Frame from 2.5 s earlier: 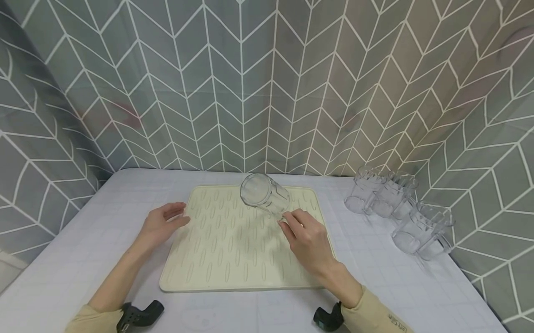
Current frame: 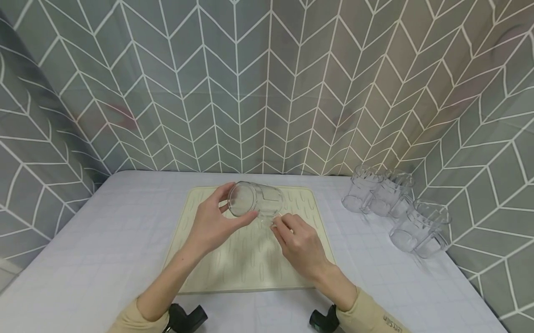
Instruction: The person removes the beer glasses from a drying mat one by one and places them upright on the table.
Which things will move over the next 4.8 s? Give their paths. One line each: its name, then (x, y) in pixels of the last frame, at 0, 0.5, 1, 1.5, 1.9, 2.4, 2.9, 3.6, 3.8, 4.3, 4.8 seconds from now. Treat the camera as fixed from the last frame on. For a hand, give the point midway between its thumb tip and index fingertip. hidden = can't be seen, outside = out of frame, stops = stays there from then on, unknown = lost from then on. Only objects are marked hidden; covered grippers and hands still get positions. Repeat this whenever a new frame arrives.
right hand: (272, 226) (270, 226) (271, 227) (269, 228) (272, 226) (274, 225) (274, 224) (272, 221) (271, 221) (277, 217) (280, 214)

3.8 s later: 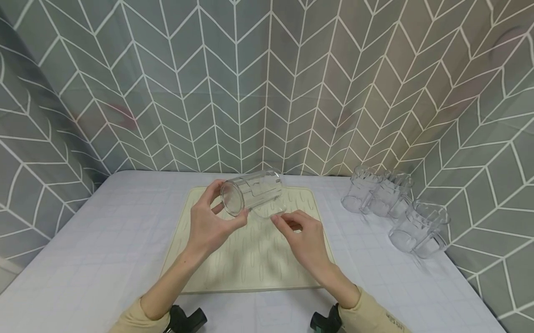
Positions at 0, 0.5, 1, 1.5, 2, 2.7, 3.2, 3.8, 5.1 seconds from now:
left hand: (235, 197) (238, 200) (242, 203) (244, 206) (244, 207) (248, 210) (249, 212) (248, 212) (223, 212)
right hand: (271, 221) (276, 217) (280, 214) (282, 214) (283, 214) (284, 213) (283, 215) (280, 220) (281, 220)

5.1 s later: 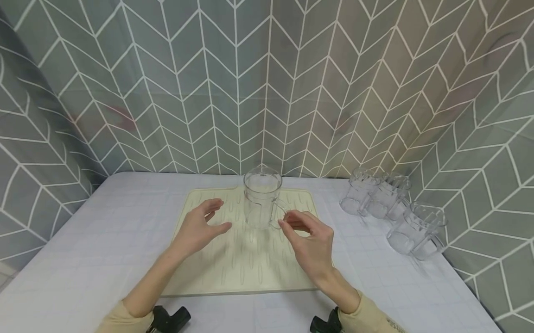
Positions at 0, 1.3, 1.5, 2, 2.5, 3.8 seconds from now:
clear glass beer mug: (261, 198) (263, 198) (266, 198) (277, 197) (293, 199) (332, 204)
left hand: (222, 214) (177, 220) stops
right hand: (280, 221) (282, 220) (284, 221) (295, 219) (311, 222) (350, 228)

